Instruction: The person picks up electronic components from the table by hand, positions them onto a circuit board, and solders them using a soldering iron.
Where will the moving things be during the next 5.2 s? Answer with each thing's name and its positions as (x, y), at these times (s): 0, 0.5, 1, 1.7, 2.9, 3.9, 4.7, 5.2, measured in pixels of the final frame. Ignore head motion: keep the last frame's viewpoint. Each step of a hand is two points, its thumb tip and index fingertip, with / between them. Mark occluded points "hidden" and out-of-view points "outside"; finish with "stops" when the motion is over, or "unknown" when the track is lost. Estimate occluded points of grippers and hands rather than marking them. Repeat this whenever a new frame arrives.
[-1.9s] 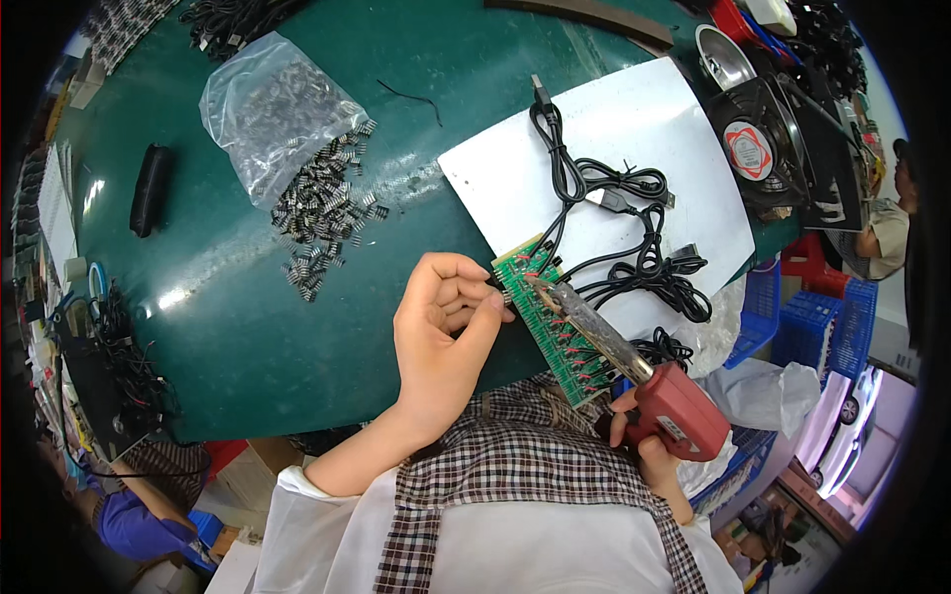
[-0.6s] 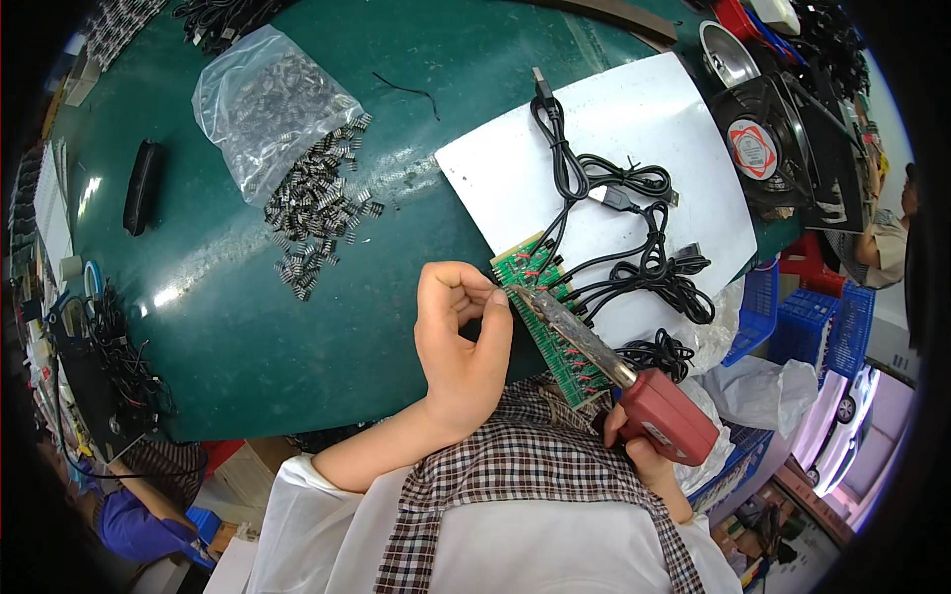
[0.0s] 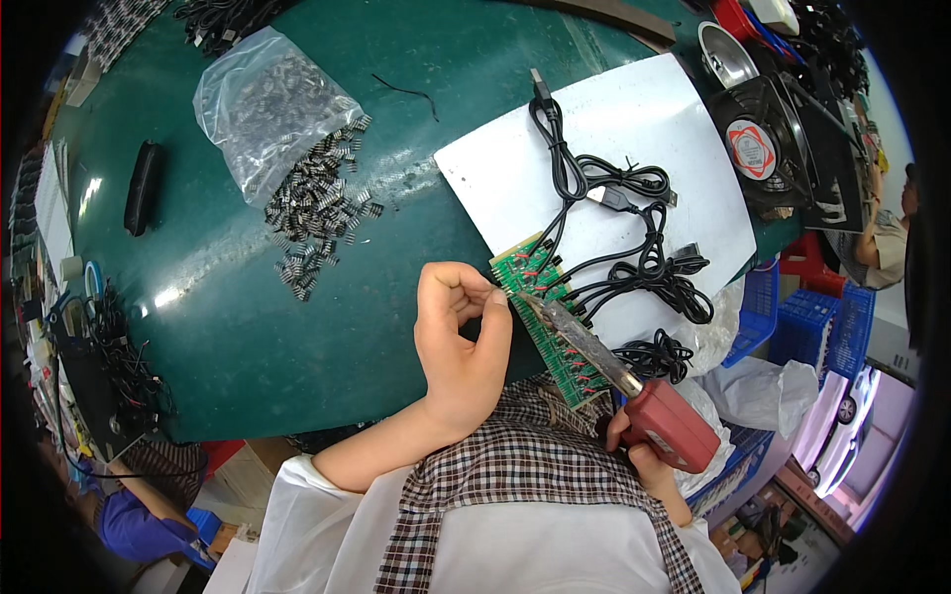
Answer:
small metal pin connector: hidden hidden hidden (440, 307) (512, 311) stops
left hand: (493, 294)/(478, 283) (496, 294)/(480, 282) (308, 294)/(290, 270) (424, 310)/(422, 288) (502, 310)/(487, 288) (500, 305)/(485, 292) (308, 293)/(290, 276) (308, 291)/(299, 287)
right hand: (620, 455)/(616, 401) (620, 452)/(615, 400) (627, 448)/(618, 388) (630, 453)/(622, 387) (642, 454)/(623, 394) (614, 456)/(618, 403) (614, 453)/(618, 397) (640, 455)/(620, 403)

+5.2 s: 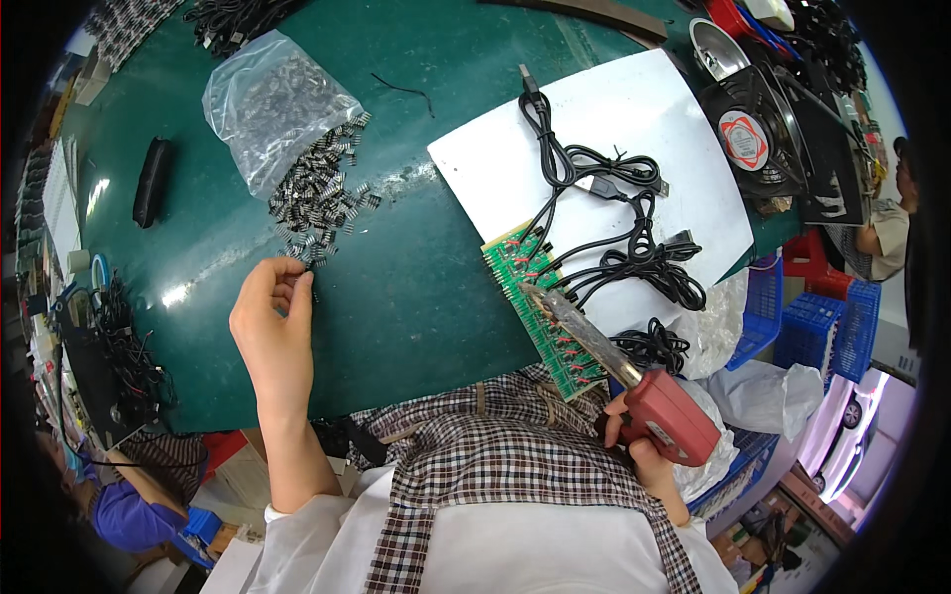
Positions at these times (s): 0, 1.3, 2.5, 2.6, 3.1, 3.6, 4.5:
small metal pin connector: (308, 269) hidden (511, 311) stops
left hand: (307, 282)/(298, 277) (397, 300)/(406, 282) (500, 309)/(487, 284) stops
right hand: (636, 448)/(617, 397) (640, 455)/(627, 392) (640, 454)/(619, 402) (634, 456)/(622, 396) (619, 455)/(621, 402) stops

